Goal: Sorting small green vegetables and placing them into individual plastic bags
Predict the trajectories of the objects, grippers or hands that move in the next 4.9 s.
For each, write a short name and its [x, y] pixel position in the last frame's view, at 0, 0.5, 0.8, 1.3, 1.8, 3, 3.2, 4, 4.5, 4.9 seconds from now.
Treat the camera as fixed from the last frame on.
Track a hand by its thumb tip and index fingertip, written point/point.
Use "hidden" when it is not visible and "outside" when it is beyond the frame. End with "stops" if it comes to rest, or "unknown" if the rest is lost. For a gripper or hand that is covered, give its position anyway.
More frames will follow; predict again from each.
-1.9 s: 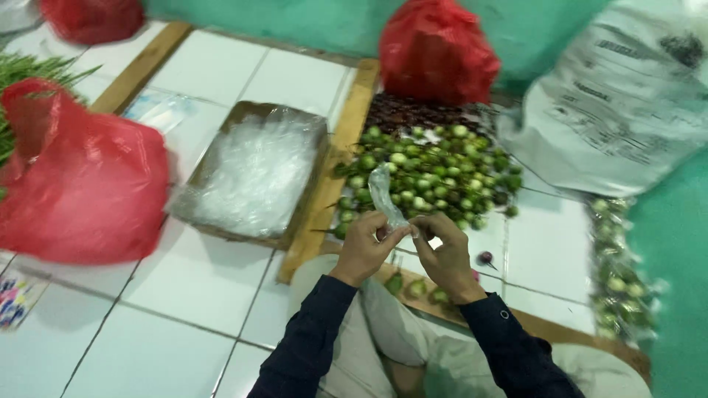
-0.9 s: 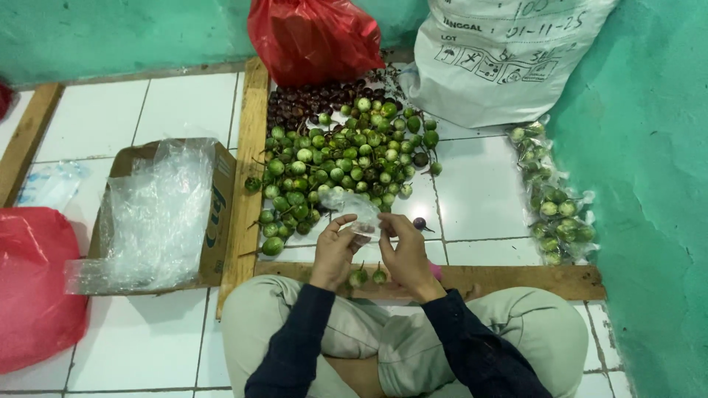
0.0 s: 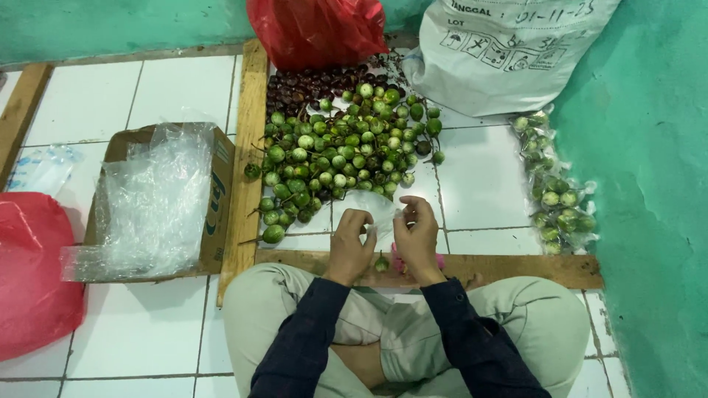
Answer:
small clear plastic bag: [371, 208] [351, 211] [351, 208] [361, 217] [371, 219] [365, 224] [365, 226] [359, 229] [355, 230] [363, 236]
small round green eggplant: hidden [380, 261] [381, 250] [382, 227] [380, 223] [364, 227] [360, 230] hidden hidden hidden
pale green round eggplant: [381, 264] [381, 264] [381, 264] [381, 264] [381, 264] [381, 264] [381, 264] [356, 273] [368, 234] [369, 230]
left hand: [370, 227]/[371, 224] [338, 212]/[338, 213] [336, 211]/[336, 212] [354, 222]/[355, 223] [369, 226]/[370, 229] [349, 218]/[351, 221] [349, 217]/[352, 220] [345, 220]/[346, 224] [345, 219]/[346, 222] [357, 224]/[358, 226]
right hand: [401, 215]/[403, 201] [385, 261]/[380, 255] [381, 268]/[378, 264] [372, 230]/[382, 227] [382, 230]/[382, 231] [378, 233]/[379, 222] [376, 231]/[375, 224] [366, 281]/[352, 268] [369, 243]/[366, 225] [368, 236]/[372, 224]

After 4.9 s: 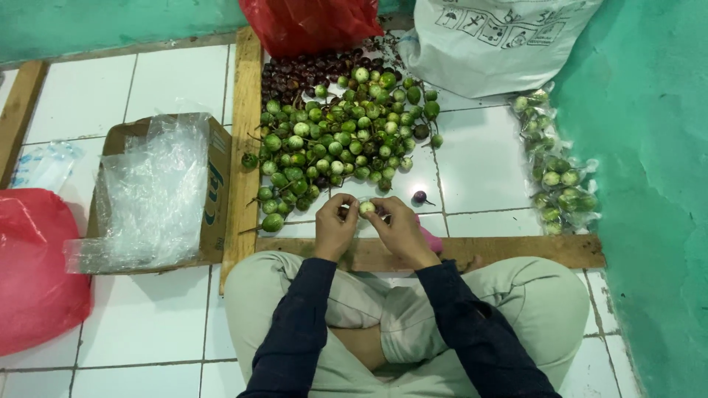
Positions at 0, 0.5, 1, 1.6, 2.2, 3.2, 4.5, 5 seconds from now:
small clear plastic bag: [362, 214] [365, 217] [351, 206] [350, 204] [360, 217] [372, 220] [369, 217] [366, 217]
oval green eggplant: [345, 260] [345, 260] [345, 260] [335, 249] [365, 208] [371, 223] [372, 215] hidden
left hand: [355, 203]/[356, 205] [352, 203]/[354, 205] [341, 197]/[342, 202] [336, 196]/[338, 199] [357, 205]/[360, 208] [363, 208]/[364, 209] [353, 211]/[355, 204] [358, 213]/[361, 205]
right hand: [366, 214]/[370, 202] [374, 209]/[369, 203] [348, 260]/[335, 249] [334, 259]/[341, 246] [373, 221]/[375, 211] [381, 211]/[379, 207] [384, 218]/[377, 209] [378, 223]/[365, 202]

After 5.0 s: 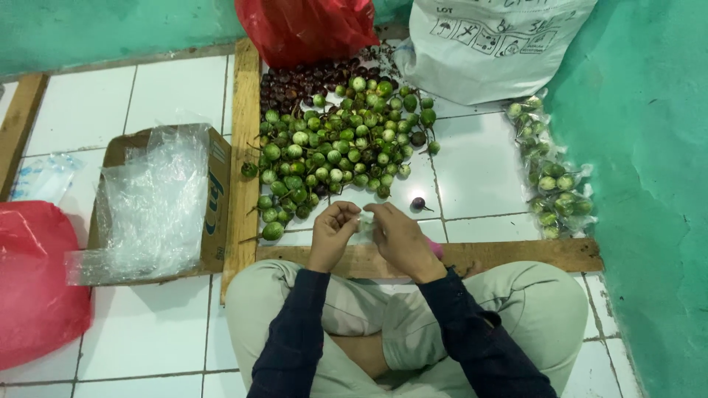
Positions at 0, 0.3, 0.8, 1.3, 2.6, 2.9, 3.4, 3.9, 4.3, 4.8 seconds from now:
small clear plastic bag: [364, 224] [376, 227] [376, 231] [384, 218] [377, 232] [379, 229] [375, 226] [375, 226] [377, 224] [369, 229]
left hand: [356, 221]/[358, 212] [383, 233]/[393, 229] [370, 235]/[374, 247] [383, 219]/[389, 209] [370, 224]/[377, 221] [371, 224]/[376, 220] [361, 225]/[361, 220] [365, 223]/[364, 221] [364, 222]/[367, 220] [356, 220]/[358, 224]
right hand: [376, 230]/[362, 210] [385, 217]/[371, 204] [386, 234]/[370, 208] [380, 229]/[382, 245] [375, 226]/[371, 220] [380, 222]/[375, 214] [371, 234]/[371, 202] [372, 228]/[375, 210] [376, 225]/[376, 212] [371, 228]/[368, 223]

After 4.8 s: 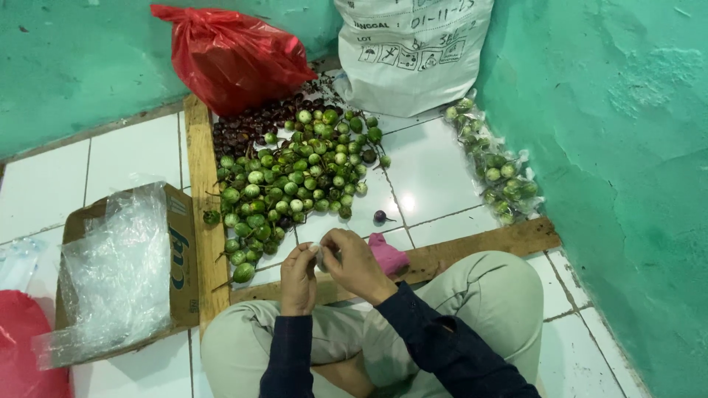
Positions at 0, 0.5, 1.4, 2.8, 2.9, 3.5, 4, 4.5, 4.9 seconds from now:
small clear plastic bag: [319, 254] [345, 246] [471, 150] [490, 145] stops
pink cloth: [386, 255] [386, 255] [386, 255] [386, 255] [386, 255] [343, 275] [338, 267] [345, 243] [358, 216]
left hand: [314, 247]/[317, 250] [345, 232]/[344, 234] [450, 148]/[437, 155] [317, 279]/[313, 273] [327, 277]/[320, 266] [340, 284]/[331, 260] [344, 266]/[345, 261] [316, 238]/[311, 233] [329, 223]/[325, 211]
right hand: [323, 252]/[320, 248] [347, 246]/[346, 240] [464, 155]/[485, 145] [430, 201]/[438, 195] [409, 221]/[415, 209] [352, 265]/[353, 263] [336, 268]/[338, 261] [356, 254]/[356, 252] [363, 225]/[368, 223]

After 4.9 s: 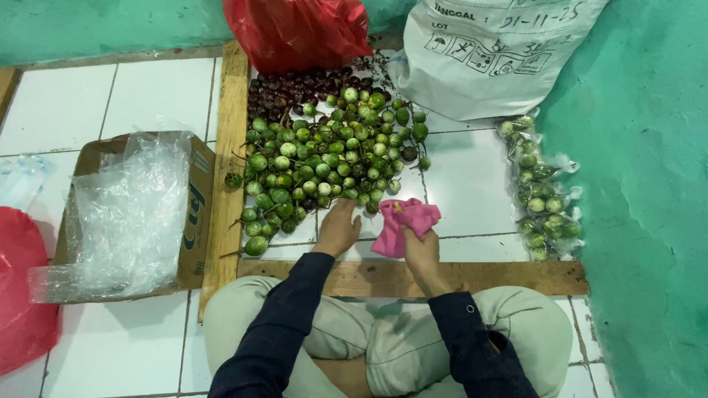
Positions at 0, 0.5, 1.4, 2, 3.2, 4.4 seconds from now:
pink cloth: [403, 223] [408, 219] [405, 210] [389, 234] [403, 217] [385, 224]
green eggplant with stem: [372, 207] [372, 207] [383, 203] hidden [379, 221] [371, 226]
left hand: [358, 216]/[356, 202] [359, 212]/[364, 196] [384, 216]/[378, 200] [374, 243]/[377, 246] [372, 224]/[376, 232] [371, 227]/[373, 234]
right hand: [396, 228]/[400, 226] [403, 219]/[405, 216] [385, 220]/[386, 215] [383, 227]/[386, 244] [404, 215]/[394, 226] [380, 232]/[374, 226]

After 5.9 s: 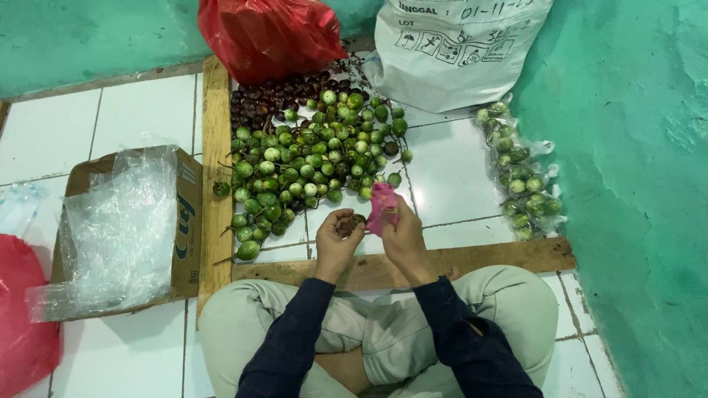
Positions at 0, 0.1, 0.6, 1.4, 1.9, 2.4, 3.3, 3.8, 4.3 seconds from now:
pink cloth: [382, 208] [374, 206] [387, 203] [390, 204] [403, 197] [439, 182] [459, 173] [463, 167] [370, 203]
green eggplant with stem: [357, 221] [358, 222] [365, 230] [353, 259] [363, 264] [362, 262] [364, 271] stops
small round green eggplant: [394, 179] [394, 179] [394, 179] [394, 179] [394, 179] [394, 179] [394, 179] [391, 179] [354, 210]
left hand: [362, 225]/[352, 211] [367, 226]/[356, 214] [369, 232]/[362, 222] [362, 262]/[355, 260] [366, 270]/[353, 271] [380, 263]/[358, 271] [397, 193]/[393, 180] [399, 184]/[394, 172] [366, 221]/[362, 212]
right hand: [385, 212]/[374, 193] [369, 211]/[363, 198] [385, 216]/[388, 189] [389, 196]/[378, 207] [412, 183]/[400, 199] [430, 177]/[434, 183] [454, 167]/[455, 165] [452, 163]/[445, 162] [361, 214]/[362, 204]

